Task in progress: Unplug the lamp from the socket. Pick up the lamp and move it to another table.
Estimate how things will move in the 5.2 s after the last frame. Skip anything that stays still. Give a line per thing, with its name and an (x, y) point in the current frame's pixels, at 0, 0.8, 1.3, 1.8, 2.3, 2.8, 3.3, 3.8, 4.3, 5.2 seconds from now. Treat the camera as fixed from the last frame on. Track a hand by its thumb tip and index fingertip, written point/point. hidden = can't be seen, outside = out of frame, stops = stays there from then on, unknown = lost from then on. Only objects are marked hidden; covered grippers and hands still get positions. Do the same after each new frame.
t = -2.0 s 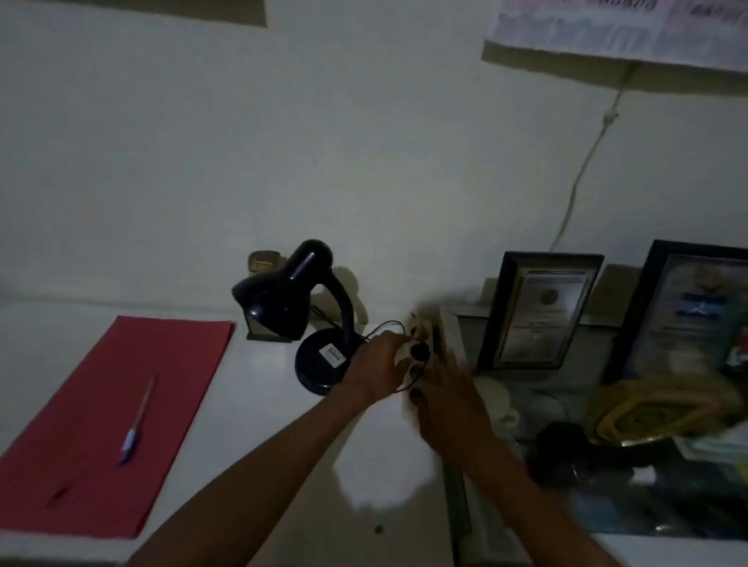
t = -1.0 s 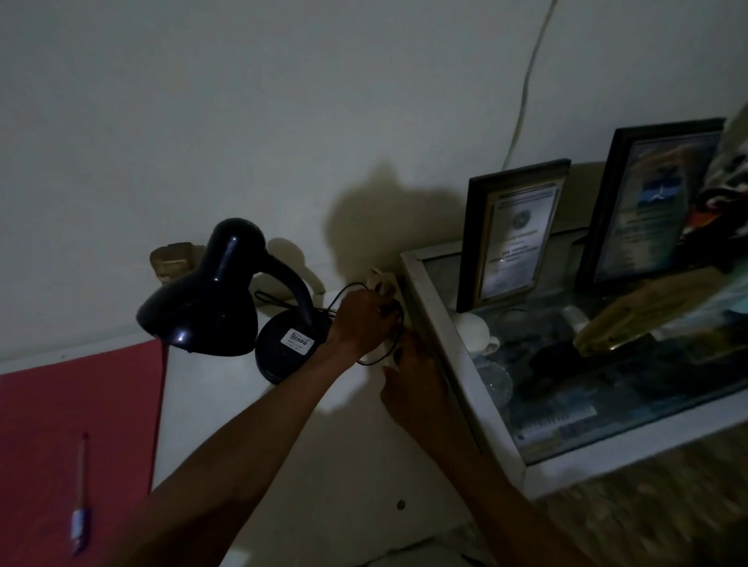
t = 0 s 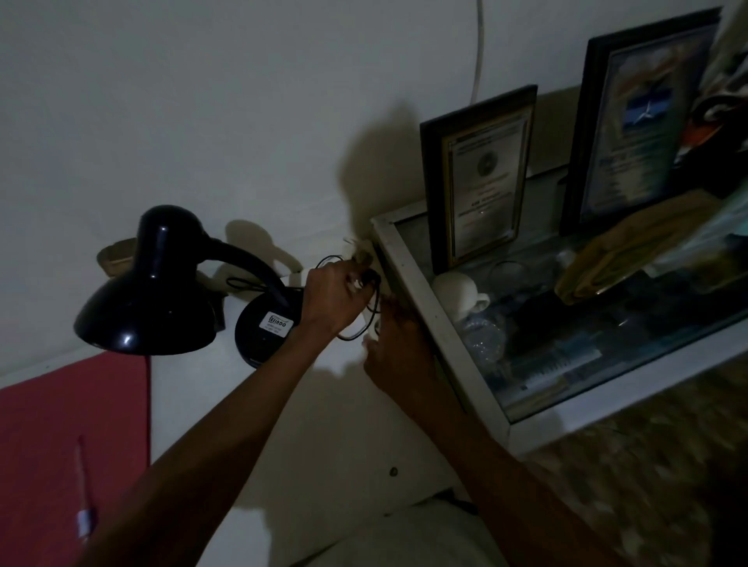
black lamp plug with cord: (368, 278) (369, 276) (369, 276) (344, 284) (323, 338) (314, 252) (288, 261) (273, 255) (277, 263) (320, 290)
left hand: (370, 279)/(362, 281) (374, 278)/(367, 272) (376, 277)/(367, 269) (343, 291)/(344, 272) (321, 361)/(313, 345) (292, 359)/(254, 333) (257, 305)/(255, 291) (257, 284)/(262, 278) (258, 293)/(266, 284) (318, 350)/(254, 306)
right hand: (368, 340)/(387, 296) (370, 346)/(391, 292) (371, 341)/(391, 292) (369, 341)/(389, 296) (316, 343)/(322, 373) (326, 264)/(328, 293) (309, 260)/(291, 264) (279, 251)/(276, 258) (271, 243)/(278, 256) (308, 313)/(296, 302)

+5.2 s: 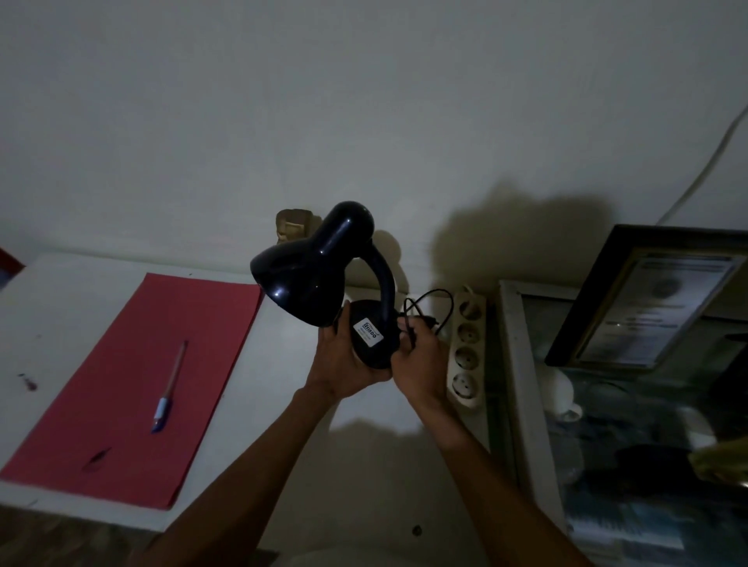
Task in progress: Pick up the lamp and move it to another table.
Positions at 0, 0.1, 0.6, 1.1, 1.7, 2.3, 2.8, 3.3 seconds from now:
black desk lamp: (328, 264) (325, 265) (320, 267) (290, 265) (280, 499) hidden hidden hidden
black lamp plug with cord: (425, 323) (425, 323) (413, 321) (401, 332) (441, 505) outside hidden hidden
left hand: (396, 373)/(361, 306) (394, 375)/(363, 309) (389, 375)/(355, 306) (367, 391)/(339, 321) outside/(354, 471) outside unknown
right hand: (404, 336)/(397, 321) (400, 337)/(395, 318) (374, 339)/(389, 312) (346, 360)/(381, 317) (367, 520)/(411, 459) outside unknown

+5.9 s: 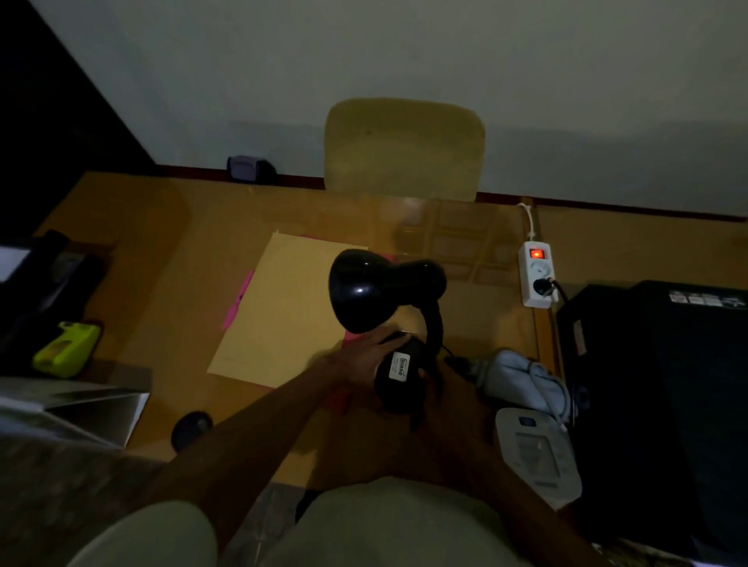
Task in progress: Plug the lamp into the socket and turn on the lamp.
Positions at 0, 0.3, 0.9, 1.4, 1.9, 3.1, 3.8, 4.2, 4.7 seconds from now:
black desk lamp: (395, 290) (366, 294) (366, 290) (362, 289) (359, 291) (377, 301) stops
black lamp plug with cord: (459, 366) (463, 367) (470, 376) (497, 341) (476, 325) (485, 283) (529, 185) (541, 183) (581, 229)
left hand: (392, 393)/(404, 333) (388, 392)/(399, 332) (434, 370)/(419, 353) (428, 375)/(422, 364) (426, 398)/(410, 346) (435, 352)/(433, 361) (516, 194)/(511, 204) (537, 202)/(517, 196) (533, 281)/(532, 272)
right hand: (423, 373)/(422, 367) (434, 375)/(423, 373) (447, 388)/(448, 406) (489, 343)/(479, 326) (463, 322)/(454, 315) (468, 278)/(457, 271) (531, 220)/(520, 207) (549, 184)/(536, 199) (564, 236)/(574, 232)

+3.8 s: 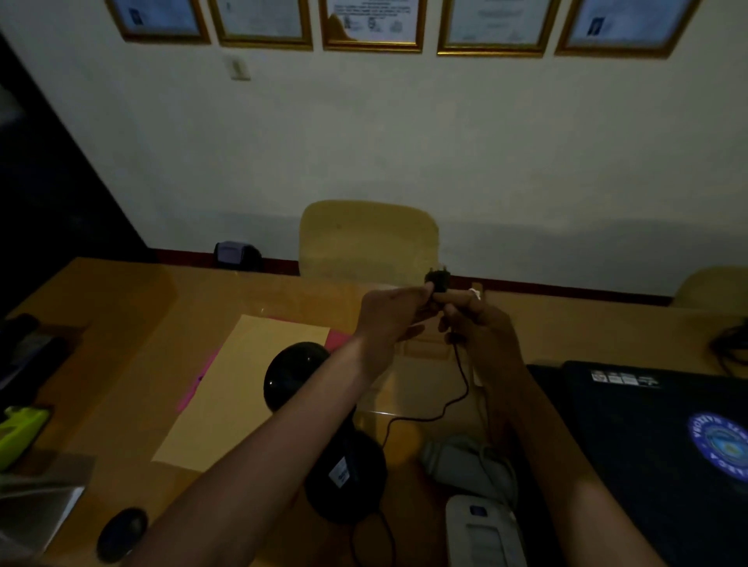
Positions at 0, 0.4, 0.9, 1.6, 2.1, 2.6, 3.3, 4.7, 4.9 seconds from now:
black desk lamp: (306, 376) (306, 376) (306, 376) (306, 376) (306, 376) (306, 376) (306, 376) (322, 390) (324, 390)
black lamp plug with cord: (437, 282) (452, 278) (504, 312) (491, 337) (489, 340) (488, 342) (487, 337) (481, 353) (481, 353)
left hand: (432, 287)/(433, 295) (453, 293)/(440, 287) (474, 361)/(475, 352) (488, 379)/(476, 351) (483, 380)/(474, 350) (482, 379)/(473, 353) (485, 378)/(474, 352) (338, 519)/(318, 445) (346, 511)/(324, 435)
right hand: (448, 308)/(437, 298) (462, 279)/(454, 291) (494, 320)/(502, 316) (493, 344)/(497, 343) (489, 348)/(497, 339) (484, 346)/(498, 333) (485, 345)/(486, 343) (370, 507)/(358, 445) (362, 502)/(355, 455)

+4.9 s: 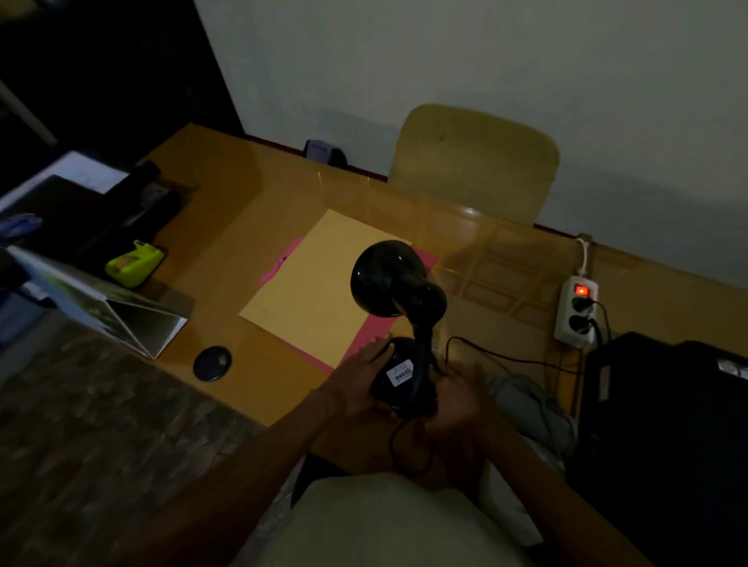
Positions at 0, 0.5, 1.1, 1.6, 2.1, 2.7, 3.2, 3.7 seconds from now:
black desk lamp: (408, 293) (400, 298) (418, 305) stops
left hand: (396, 408)/(389, 339) (398, 412)/(383, 345) (403, 423)/(397, 356) (402, 421)/(400, 353) (395, 415)/(396, 354) (395, 410)/(399, 354) (401, 413)/(402, 359) (400, 421)/(402, 361)
right hand: (415, 405)/(415, 364) (399, 402)/(418, 356) (405, 423)/(427, 358) (398, 420)/(414, 366) (400, 420)/(416, 372) (401, 420)/(425, 366) (395, 419)/(420, 373) (403, 414)/(421, 368)

